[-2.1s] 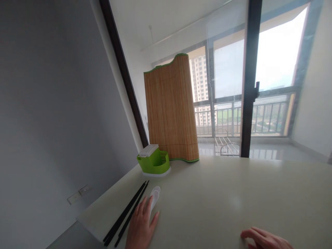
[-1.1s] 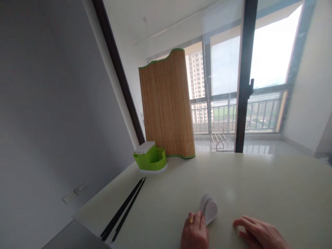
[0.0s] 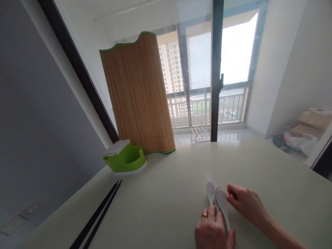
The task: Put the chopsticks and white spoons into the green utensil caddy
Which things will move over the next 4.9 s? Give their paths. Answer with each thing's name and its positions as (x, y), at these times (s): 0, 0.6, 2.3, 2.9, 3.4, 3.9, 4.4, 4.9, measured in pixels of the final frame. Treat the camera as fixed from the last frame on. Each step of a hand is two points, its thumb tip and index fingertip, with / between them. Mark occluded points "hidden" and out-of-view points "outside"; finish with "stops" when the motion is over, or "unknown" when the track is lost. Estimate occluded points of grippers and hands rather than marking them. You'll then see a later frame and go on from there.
green utensil caddy: (126, 160) (126, 160) (126, 160) (126, 160) (126, 160) (126, 159) (171, 164) (201, 163)
white soup spoon: (211, 197) (217, 191) stops
white soup spoon: (224, 206) (216, 191) hidden hidden hidden hidden hidden hidden
pair of black chopsticks: (100, 215) (100, 215) hidden hidden (209, 209) stops
pair of black chopsticks: (94, 216) (94, 216) hidden hidden (217, 211) stops
pair of black chopsticks: (96, 216) (96, 216) hidden hidden (223, 214) stops
left hand: (235, 232)/(222, 214) (147, 212)/(149, 203) unknown
right hand: (228, 193)/(232, 198) (212, 221)/(206, 212) (214, 208)/(221, 215) (214, 210)/(221, 216) (214, 210)/(214, 210) (214, 209)/(216, 213) (214, 208)/(215, 212) (215, 208)/(213, 210)

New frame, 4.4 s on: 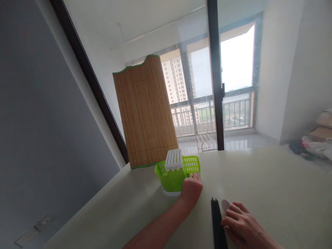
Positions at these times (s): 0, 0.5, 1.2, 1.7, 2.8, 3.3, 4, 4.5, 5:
green utensil caddy: (177, 175) (207, 174) stops
pair of black chopsticks: (215, 224) (215, 224) (216, 229) (215, 232) (192, 202) (197, 196) (191, 155) (196, 153) (196, 150)
left hand: (194, 180)/(197, 178) (230, 184)/(232, 176) (218, 233)/(213, 228) (217, 233)/(210, 229) (187, 204)/(190, 206) (196, 196)/(198, 194) (190, 153)/(190, 153) (194, 156)/(195, 155) (212, 210)/(211, 213)
right hand: (225, 227)/(227, 232) (226, 226)/(224, 229) (226, 230)/(222, 229) (225, 235)/(223, 234) (226, 231)/(225, 229) (227, 230)/(226, 228) (228, 228)/(227, 229) (228, 228)/(227, 229) (228, 225)/(229, 230)

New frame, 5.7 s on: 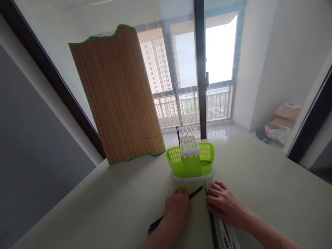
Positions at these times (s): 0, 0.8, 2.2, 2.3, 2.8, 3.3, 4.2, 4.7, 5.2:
pair of black chopsticks: (177, 208) (191, 201) (170, 167) (150, 144) (176, 146) (177, 141) stops
single black chopstick: (212, 221) (212, 221) (212, 221) (212, 221) (212, 221) (212, 221) (169, 151) (164, 149) (164, 149)
pair of black chopsticks: (214, 223) (214, 223) (214, 223) (214, 223) (214, 223) (214, 223) (214, 223) (191, 213) (164, 203)
left hand: (184, 202)/(186, 199) (191, 199)/(196, 191) (176, 172)/(176, 169) (159, 149)/(158, 145) (177, 144)/(176, 143) (177, 145)/(177, 143) (179, 167)/(181, 163) (189, 204)/(188, 201) (175, 193)/(180, 193)
right hand: (208, 206)/(210, 209) (203, 218)/(197, 205) (204, 210)/(200, 209) (205, 207)/(202, 210) (206, 204)/(206, 207) (206, 207)/(209, 211) (208, 214)/(212, 217) (207, 223)/(209, 226) (205, 218)/(207, 222)

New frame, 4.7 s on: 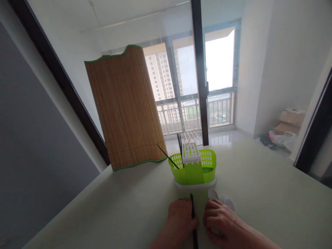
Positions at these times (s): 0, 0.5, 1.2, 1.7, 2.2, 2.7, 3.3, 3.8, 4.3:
white soup spoon: (213, 196) (213, 196) (213, 196) (213, 196) (213, 196) (213, 196) (213, 196) (214, 203) (212, 208)
pair of black chopsticks: (194, 221) (166, 211) (203, 205) (146, 157) (174, 154) (171, 156) stops
left hand: (192, 213)/(191, 210) (177, 201)/(182, 201) (202, 199)/(205, 198) (147, 158)/(146, 154) (174, 152)/(174, 151) (175, 155)/(172, 158) (206, 198)/(204, 187) (210, 204)/(210, 189) (208, 202)/(209, 201)
right hand: (211, 233)/(212, 237) (209, 229)/(211, 232) (203, 225)/(207, 226) (209, 224)/(201, 216) (209, 221)/(205, 219) (208, 221)/(209, 222) (208, 235)/(209, 239) (200, 244)/(207, 248) (199, 245)/(207, 246)

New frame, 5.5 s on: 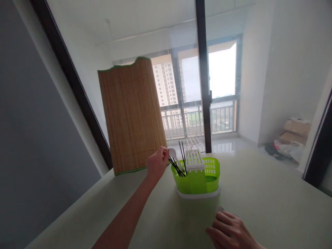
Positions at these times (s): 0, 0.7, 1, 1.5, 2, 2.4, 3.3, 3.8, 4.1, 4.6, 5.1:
white soup spoon: (173, 156) (180, 164) stops
white soup spoon: (220, 210) (220, 210) (220, 210) (220, 210) (219, 229) (191, 194) (178, 165) stops
white soup spoon: (235, 235) (235, 235) (235, 235) (235, 235) (235, 235) (235, 235) (235, 235) (235, 235) (229, 229) (217, 217) (212, 213)
left hand: (168, 151)/(166, 153) (185, 182)/(182, 186) (218, 246)/outside outside (221, 229)/(216, 224) (182, 181)/(181, 184) (175, 161)/(173, 157) (208, 223)/(207, 229) (210, 226)/(209, 233) (210, 222)/(211, 223) (215, 227)/(215, 220)
right hand: (214, 231)/(211, 236) (214, 223)/(215, 230) (216, 217)/(215, 221) (222, 207)/(226, 212) (218, 214)/(217, 216) (224, 211)/(219, 210) (222, 206)/(220, 208) (224, 203)/(227, 212) (222, 210)/(226, 218) (222, 205)/(218, 203) (225, 216)/(219, 208)

